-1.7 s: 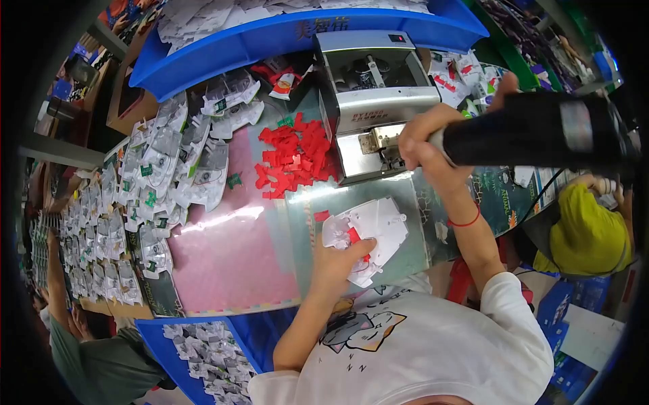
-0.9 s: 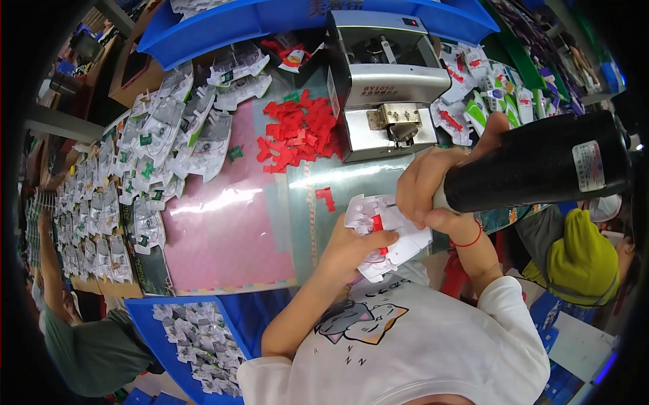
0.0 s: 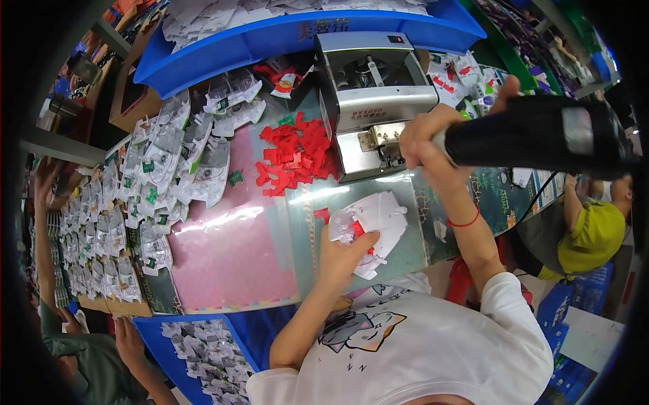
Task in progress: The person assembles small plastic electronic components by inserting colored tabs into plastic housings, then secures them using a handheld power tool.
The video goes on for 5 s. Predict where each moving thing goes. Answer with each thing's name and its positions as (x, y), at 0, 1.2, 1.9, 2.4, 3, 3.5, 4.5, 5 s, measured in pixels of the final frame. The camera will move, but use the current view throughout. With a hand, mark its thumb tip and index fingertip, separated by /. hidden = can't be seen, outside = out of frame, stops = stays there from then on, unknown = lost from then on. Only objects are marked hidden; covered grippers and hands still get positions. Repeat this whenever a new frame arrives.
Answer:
black electric screwdriver: (522, 133) (517, 244) (479, 140) (487, 144) stops
white covered housing with red tabs: (369, 231) (364, 235) (365, 236) (401, 251) (573, 172) (552, 142) hidden hidden
left hand: (376, 236)/(367, 219) (378, 237)/(370, 217) (369, 250)/(353, 203) (395, 263)/(402, 222) (406, 278)/(415, 229) (393, 269)/(396, 232) (286, 267)/(298, 256) (297, 265)/(309, 253)
right hand: (413, 156)/(420, 151) (432, 252)/(423, 240) (447, 164)/(448, 155) (452, 237)/(448, 198) (576, 191)/(571, 178) (549, 153)/(548, 149) (268, 194)/(242, 196) (181, 181)/(169, 179)

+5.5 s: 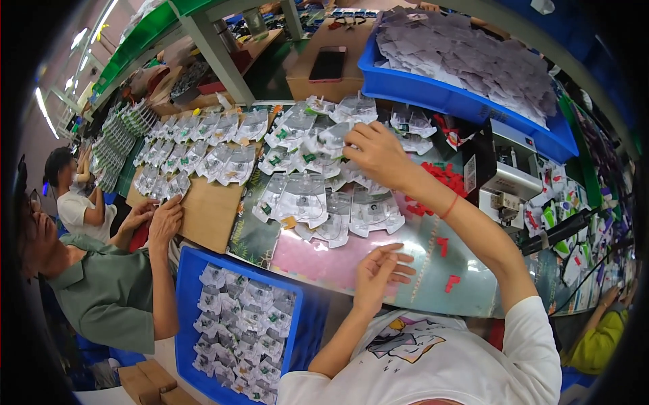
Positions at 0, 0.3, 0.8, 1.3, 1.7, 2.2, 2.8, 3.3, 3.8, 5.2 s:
plastic housing with green circuit board: (361, 170) (402, 200) (469, 261) (462, 279) (460, 288) (444, 285) (408, 273) (416, 273) (423, 272) (431, 280)
red plastic tab: (451, 282) (451, 282) hidden hidden hidden hidden (450, 285) (441, 284) (472, 275) (442, 289)
left hand: (396, 258)/(403, 249) (407, 245)/(399, 215) (467, 290)/(463, 270) (463, 311)/(459, 292) (457, 312)/(454, 294) (449, 309)/(441, 291) (414, 296)/(403, 271) unknown
right hand: (358, 160)/(352, 153) (441, 234)/(438, 225) (492, 303)/(499, 293) (461, 313)/(471, 301) (452, 347)/(459, 337) (445, 343)/(448, 337) (464, 284)/(459, 278) (460, 283)/(460, 275) (473, 291)/(476, 285) (445, 314)/(445, 301)

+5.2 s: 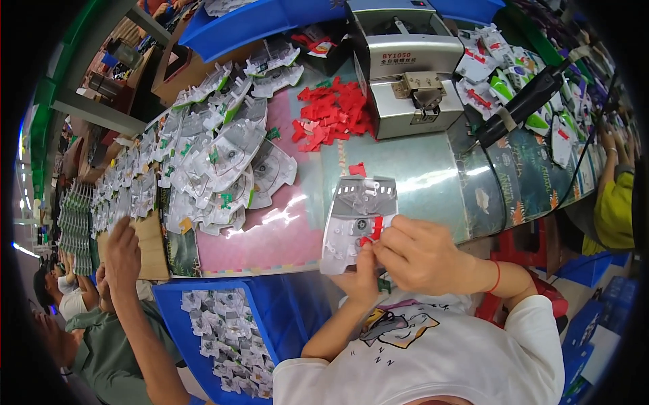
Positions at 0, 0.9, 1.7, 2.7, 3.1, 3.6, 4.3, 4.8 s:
plastic housing with green circuit board: (360, 223) (382, 266) (401, 275) (398, 231) (401, 220) (404, 219) (394, 214) (408, 219)
red plastic tab: (374, 231) (379, 276) (396, 282) (393, 243) (399, 232) (403, 231) (392, 226) (409, 229)
red plastic tab: (357, 169) (373, 224) (388, 266) (390, 219) (393, 209) (396, 208) (385, 204) (401, 205)
white plastic cover plate: hidden hidden hidden hidden hidden hidden outside (448, 200)
left hand: (365, 244)/(344, 228) (364, 271)/(371, 242) (386, 277)/(396, 246) (382, 239)/(385, 211) (385, 226)/(386, 205) (389, 225)/(391, 206) (375, 226)/(373, 200) (393, 225)/(395, 199)
right hand: (394, 262)/(381, 247) (384, 213)/(386, 206) (399, 262)/(401, 252) (396, 174)/(390, 167) outside outside outside (466, 171)/(449, 156)

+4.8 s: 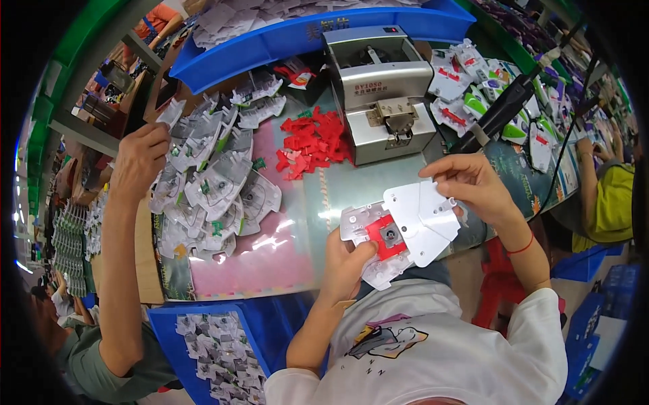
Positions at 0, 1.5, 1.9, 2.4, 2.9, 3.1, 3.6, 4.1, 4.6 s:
black electric screwdriver: (497, 114) (497, 114) (497, 114) (497, 114) (497, 114) (497, 114) (497, 114) (471, 89) (479, 50)
plastic housing with green circuit board: (387, 238) (419, 241) (418, 244) (413, 249) (407, 241) (403, 241) (391, 238) (381, 232) (366, 216)
red plastic tab: (389, 248) (422, 254) (419, 256) (412, 260) (405, 252) (397, 247) hidden hidden hidden
red plastic tab: (380, 226) (413, 227) (412, 229) (406, 236) (398, 236) (394, 237) (379, 236) (371, 232) (356, 216)
white plastic cover plate: (424, 218) hidden (446, 232) (434, 240) (424, 231) (421, 231) (410, 231) (399, 223) (382, 205)
left hand: (374, 245)/(374, 220) (412, 244)/(419, 219) (413, 244)/(419, 225) (405, 252)/(411, 228) (401, 250)/(400, 218) (410, 248)/(404, 220) (400, 244)/(385, 221) (392, 236)/(378, 216) (374, 219)/(357, 199)

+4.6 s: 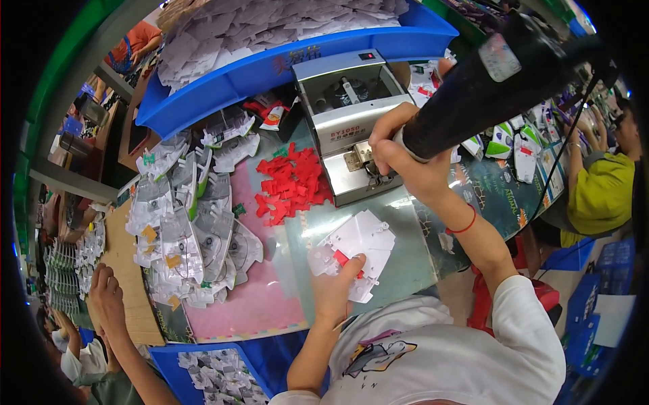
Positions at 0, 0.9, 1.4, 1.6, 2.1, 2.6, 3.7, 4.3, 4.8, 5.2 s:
black electric screwdriver: (472, 94) (506, 207) (524, 194) (496, 125) (486, 138) (498, 214) (498, 168) (499, 258) (510, 288) (513, 198)
plastic housing with green circuit board: (351, 256) (358, 262) (366, 258) (369, 260) (382, 263) (384, 273) (359, 252) (367, 259) (371, 262) (365, 260)
red plastic tab: (341, 257) (349, 259) (356, 257) (359, 258) (373, 259) (376, 265) (351, 250) (358, 254) (362, 257) (354, 262)
white plastic cover plate: (366, 244) (374, 249) (383, 246) (386, 249) (399, 255) (402, 272) (372, 240) (382, 247) (386, 249) (381, 247)
left hand: (359, 260)/(341, 239) (371, 266)/(359, 244) (377, 264)/(364, 242) (379, 265)/(368, 243) (390, 268)/(385, 248) (393, 275)/(391, 255) (371, 253)/(360, 235) (377, 259)/(369, 241) (383, 264)/(375, 243) (378, 266)/(365, 242)
right hand: (377, 144)/(379, 136) (402, 257)/(408, 245) (416, 233)/(421, 217) (390, 160)/(391, 153) (408, 221)/(403, 216) (409, 252)/(409, 237) (403, 241)/(405, 232) (417, 305)/(468, 216) (435, 308)/(463, 240) (461, 239)/(447, 229)

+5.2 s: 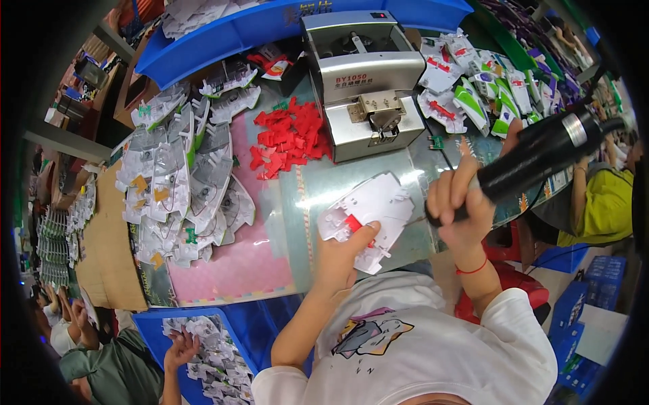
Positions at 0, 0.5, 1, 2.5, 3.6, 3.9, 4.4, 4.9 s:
black electric screwdriver: (525, 162) (468, 118) (486, 120) stops
plastic housing with green circuit board: (363, 221) (372, 236) (458, 251) hidden hidden hidden hidden hidden
red plastic tab: (352, 223) (359, 246) (447, 265) hidden hidden hidden hidden hidden
white plastic cover plate: (381, 209) (391, 227) (475, 244) hidden hidden hidden hidden hidden
plastic housing with orange circuit board: hidden hidden hidden hidden (167, 187) (223, 216) (338, 223) (330, 222)
left hand: (377, 228)/(365, 203) (388, 252)/(374, 200) (417, 286)/(436, 234) (389, 264)/(388, 230) (297, 254)/(307, 233) (276, 254)/(265, 218) (363, 256)/(355, 230) (367, 259)/(338, 235)
right hand: (471, 199)/(456, 188) (458, 148)/(484, 116) (489, 231)/(482, 217) (584, 139)/(599, 127) (216, 198)/(201, 193) (309, 230)/(285, 227) (403, 247)/(394, 244) (350, 270)/(351, 248)

